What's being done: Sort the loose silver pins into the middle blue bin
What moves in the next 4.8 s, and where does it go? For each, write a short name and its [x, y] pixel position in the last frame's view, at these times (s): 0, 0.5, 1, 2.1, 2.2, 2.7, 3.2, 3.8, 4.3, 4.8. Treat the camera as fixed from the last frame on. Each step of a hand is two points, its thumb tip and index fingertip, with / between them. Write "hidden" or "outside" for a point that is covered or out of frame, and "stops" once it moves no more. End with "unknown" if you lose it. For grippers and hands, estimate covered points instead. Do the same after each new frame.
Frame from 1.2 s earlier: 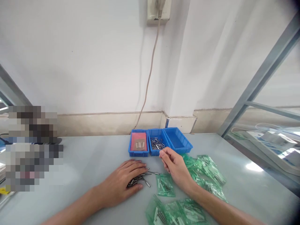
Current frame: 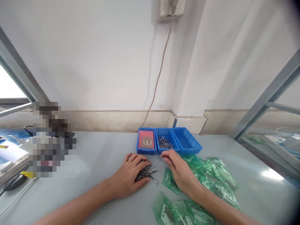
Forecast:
silver pin: [163, 156] [164, 159] [165, 150] [168, 150] [167, 151] [162, 154] hidden hidden hidden hidden
left hand: [149, 178]/[152, 166] [149, 178]/[153, 164] [149, 179]/[153, 164] [149, 179]/[153, 163] [149, 179]/[153, 164] [149, 179]/[153, 163] [148, 177]/[151, 161] [148, 175]/[151, 168] [148, 174]/[151, 171] [147, 173]/[148, 172]
right hand: [166, 157]/[163, 160] [165, 157]/[167, 161] [168, 150]/[168, 159] [167, 150]/[169, 155] [167, 152]/[168, 157] [164, 157]/[165, 162] [166, 153]/[164, 145] [157, 173]/[154, 169] [157, 170]/[155, 173] [156, 171]/[157, 174]

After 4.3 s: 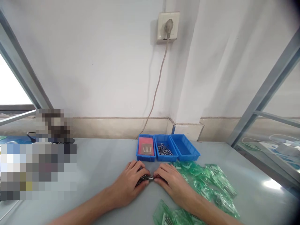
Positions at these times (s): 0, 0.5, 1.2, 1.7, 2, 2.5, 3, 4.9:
silver pin: hidden hidden [154, 178] [157, 170] [158, 173] hidden hidden [158, 171]
right hand: [156, 177]/[155, 181] [156, 178]/[157, 182] [158, 175]/[157, 179] [162, 172]/[164, 176] [162, 169]/[162, 173] [164, 166]/[163, 171] [164, 166]/[166, 171] unknown

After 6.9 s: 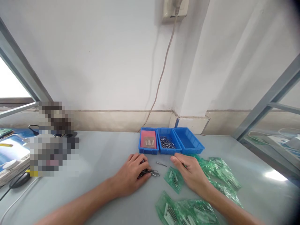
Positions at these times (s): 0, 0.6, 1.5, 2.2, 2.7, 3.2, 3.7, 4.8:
right hand: [172, 156]/[184, 168] [172, 154]/[176, 164] [173, 156]/[166, 158] [171, 156]/[176, 167] [182, 160]/[179, 169] [182, 160]/[182, 169] [170, 162]/[170, 164] [171, 168]/[170, 170]

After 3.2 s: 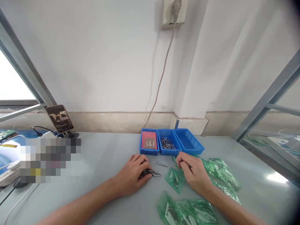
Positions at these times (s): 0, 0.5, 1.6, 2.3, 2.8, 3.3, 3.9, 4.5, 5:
silver pin: [162, 164] [162, 164] [162, 167] [164, 169] [164, 167] [166, 165] [167, 156] [169, 157] [169, 154]
right hand: [182, 160]/[182, 169] [171, 162]/[170, 164] [172, 168]/[170, 170] [187, 178]/[170, 173] [173, 170]/[169, 173] [171, 168]/[169, 168] [169, 160]/[170, 160] [172, 161]/[170, 160] [169, 160]/[172, 161]

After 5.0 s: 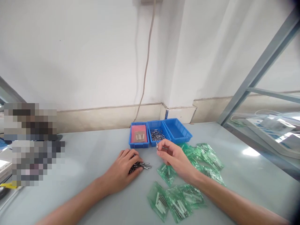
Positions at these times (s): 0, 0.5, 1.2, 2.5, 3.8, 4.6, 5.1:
silver pin: [157, 146] [158, 144] [164, 143] hidden hidden hidden hidden
right hand: [157, 151]/[161, 152] [161, 149]/[162, 149] [161, 143]/[165, 144] [159, 151]/[157, 157] [152, 167]/[157, 175] [153, 163]/[150, 163] [149, 165]/[150, 167]

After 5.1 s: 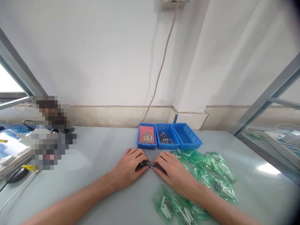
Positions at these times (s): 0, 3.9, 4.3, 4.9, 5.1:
silver pin: [152, 166] [159, 168] stops
right hand: [155, 167]/[156, 169] [162, 160]/[163, 166] [161, 161]/[163, 167] [163, 160]/[164, 167] [164, 158]/[165, 165]

